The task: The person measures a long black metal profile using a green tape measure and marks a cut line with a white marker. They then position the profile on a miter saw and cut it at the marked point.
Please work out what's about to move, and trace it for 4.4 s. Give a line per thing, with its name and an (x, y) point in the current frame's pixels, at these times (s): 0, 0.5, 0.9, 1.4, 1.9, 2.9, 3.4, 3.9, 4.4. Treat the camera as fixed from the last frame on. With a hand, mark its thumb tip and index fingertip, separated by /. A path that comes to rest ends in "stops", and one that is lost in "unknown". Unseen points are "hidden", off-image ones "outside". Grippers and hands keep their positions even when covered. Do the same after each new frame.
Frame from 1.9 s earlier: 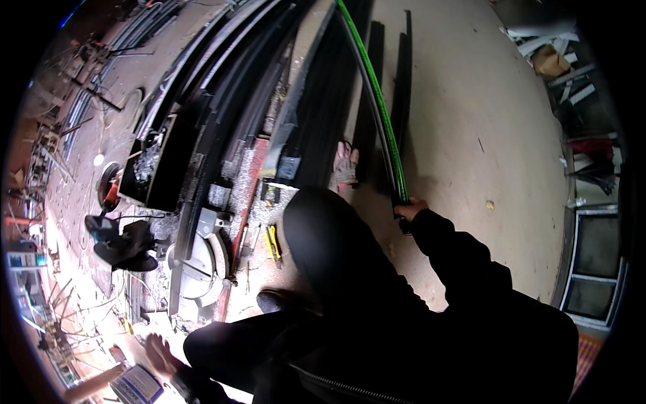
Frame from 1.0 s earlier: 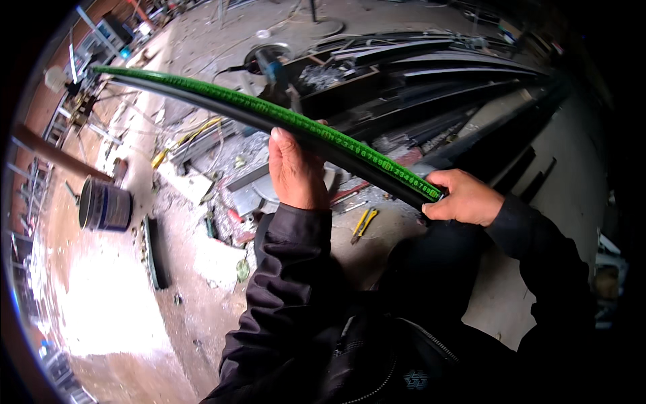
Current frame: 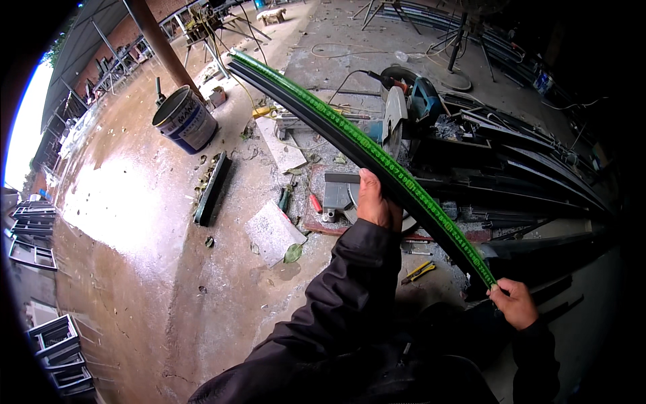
green tape measure: (378, 154) (383, 173) (392, 189) (418, 215) stops
short black metal profile: (358, 157) (366, 174) (376, 186) (384, 196) (382, 198) (382, 199) (379, 198) stops
left hand: (360, 169)/(380, 161) (357, 171)/(382, 162) (354, 172)/(378, 160) (348, 160)/(375, 155) (344, 153)/(364, 148) (345, 152)/(362, 150) (341, 152)/(360, 149) (336, 150)/(355, 147) (335, 152)/(355, 148)
right hand: (493, 288)/(490, 297) (492, 296)/(490, 303) stops

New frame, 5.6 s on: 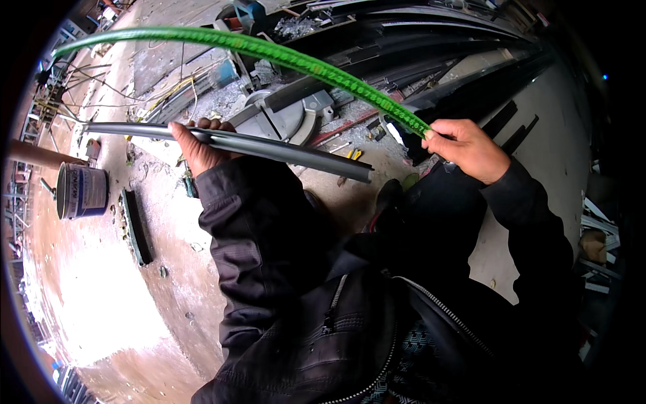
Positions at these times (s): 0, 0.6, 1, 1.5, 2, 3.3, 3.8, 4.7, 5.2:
green tape measure: (273, 53) (275, 49) outside outside outside (312, 37) (291, 167) (292, 224) (291, 220)
short black metal profile: (232, 142) (233, 134) (148, 89) (224, 43) (271, 43) (174, 45) (253, 89) (279, 176) (286, 182)
left hand: (166, 129)/(189, 123) (172, 125)/(202, 129) (232, 82)/(228, 95) (272, 77)/(261, 78) (286, 85)/(276, 89) (216, 102)/(202, 105) (208, 147)/(202, 144) (245, 212)/(241, 208) (251, 210)/(248, 204)
right hand: (427, 139)/(430, 148) (436, 146)/(435, 156) (454, 132)/(452, 142) (453, 134)/(448, 144) (463, 150)/(457, 158) (453, 135)/(453, 142) (383, 154)/(385, 154) (358, 186)/(354, 183) (357, 178)/(355, 169)

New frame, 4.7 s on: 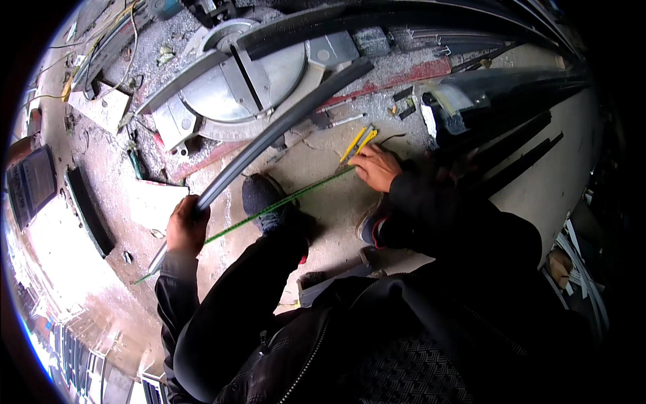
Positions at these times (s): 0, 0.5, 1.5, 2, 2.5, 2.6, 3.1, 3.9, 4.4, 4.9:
short black metal profile: (252, 151) (261, 164) (265, 127) (255, 123) (257, 132) (258, 131) (255, 139) (238, 128) (242, 139) (235, 141)
long black metal profile: (384, 14) (384, 14) (421, 20) (453, 62) (456, 67) (455, 66) (370, 87) stops
long black metal profile: hidden hidden hidden hidden (441, 12) (441, 12) (443, 11) (456, 24) (444, 54) (421, 56)
left hand: (207, 211)/(200, 203) (214, 209)/(210, 199) (199, 204)/(190, 189) (192, 202)/(187, 191) (198, 203)/(192, 192) (198, 203)/(192, 192) (195, 205)/(191, 195) (193, 202)/(184, 200) (202, 194)/(193, 190) (204, 185)/(196, 179)
right hand: (359, 169)/(354, 162) (360, 162)/(359, 148) (368, 34)/(368, 31) (404, 89)/(404, 78) (410, 101)/(410, 90) (409, 102)/(409, 91) (371, 17)/outside (392, 35)/(391, 19) (367, 82)/(359, 60) (345, 94)/(330, 70)

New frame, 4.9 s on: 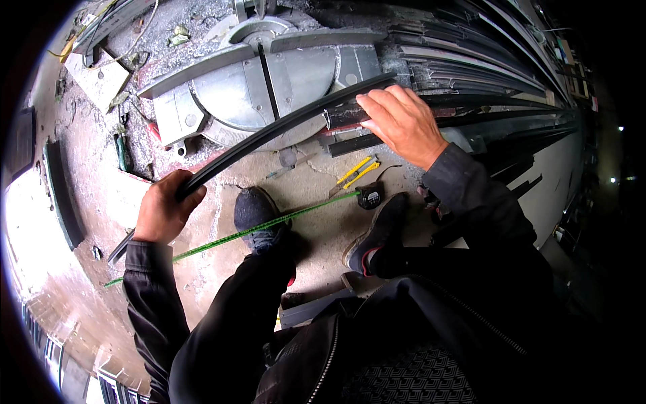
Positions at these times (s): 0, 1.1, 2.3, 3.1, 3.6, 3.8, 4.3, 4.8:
long black metal profile: (444, 101) (446, 103) (417, 110) (409, 113) stops
left hand: (201, 192)/(191, 183) (208, 188)/(198, 176) (218, 176)/(208, 164) (218, 174)/(208, 162) (224, 174)/(215, 159) (223, 175)/(214, 160) (226, 175)/(218, 160) (232, 173)/(217, 153)
right hand: (369, 125)/(363, 98) (361, 129)/(354, 102) (334, 140)/(318, 119) (323, 144)/(307, 126) (320, 141)/(302, 124) (319, 141)/(300, 124) (320, 147)/(299, 133) (315, 144)/(305, 117)

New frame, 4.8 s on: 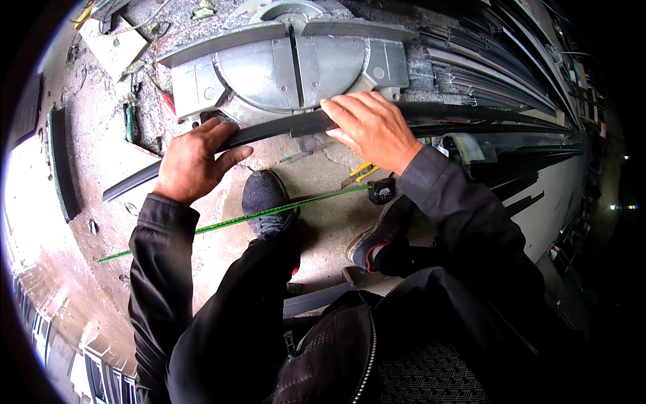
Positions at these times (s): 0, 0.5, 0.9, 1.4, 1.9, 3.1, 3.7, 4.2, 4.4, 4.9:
short black metal profile: (262, 131) (266, 128) (266, 126) (255, 115) (258, 100) (280, 88) (275, 89) (267, 93) (280, 97) (286, 97)
long black metal profile: (432, 110) (429, 110) (432, 109) (427, 101) (428, 91) (460, 89) (450, 87) (415, 85) (411, 91) (400, 88)
left hand: (247, 152)/(233, 130) (257, 143)/(243, 125) (266, 137)/(252, 125) (205, 137)/(191, 126) (206, 122)/(193, 113) (200, 112)/(192, 104) (215, 104)/(208, 102) (244, 98)/(234, 97) (264, 100)/(252, 99) (275, 102)/(260, 101)
right hand: (335, 132)/(329, 103) (331, 129)/(330, 103) (331, 127)/(326, 101) (329, 117)/(325, 91) (324, 103)/(322, 79) (430, 89)/(435, 92) (436, 85)/(427, 91) (399, 86)/(390, 91) (388, 90)/(380, 94) (376, 90)/(367, 92)

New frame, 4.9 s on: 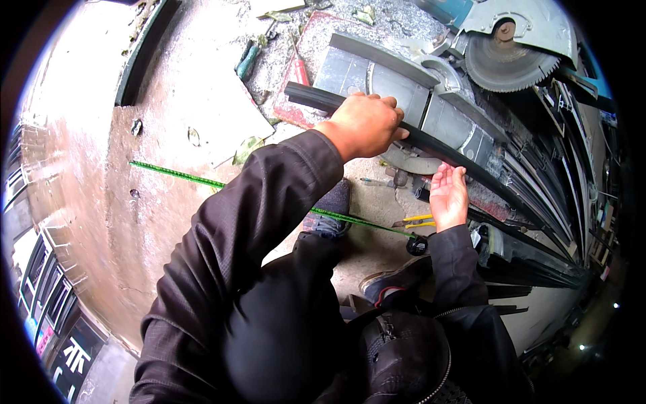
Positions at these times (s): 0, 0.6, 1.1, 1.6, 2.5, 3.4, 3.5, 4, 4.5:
short black metal profile: (412, 135) (419, 135) (412, 134) (410, 127) (400, 115) (371, 103) (369, 104) (361, 101) (358, 98)
long black metal profile: (479, 175) (482, 175) (476, 173) (503, 184) (512, 184) (510, 185) (509, 186) (504, 181) (499, 180)
left hand: (403, 134)/(389, 124) (409, 136)/(395, 121) (382, 128)/(387, 118) (380, 123)/(381, 110) (343, 101)/(351, 83) (264, 71)/(276, 59) (261, 73)/(273, 60) (252, 73)/(264, 58) (245, 69)/(259, 56)
right hand: (463, 166)/(455, 164) (467, 165)/(459, 164) (470, 161)/(452, 162) (460, 152)/(446, 156) (437, 132)/(423, 135) (360, 106)/(343, 114) (352, 121)/(339, 129) (381, 201)/(381, 197) (418, 239)/(424, 228)

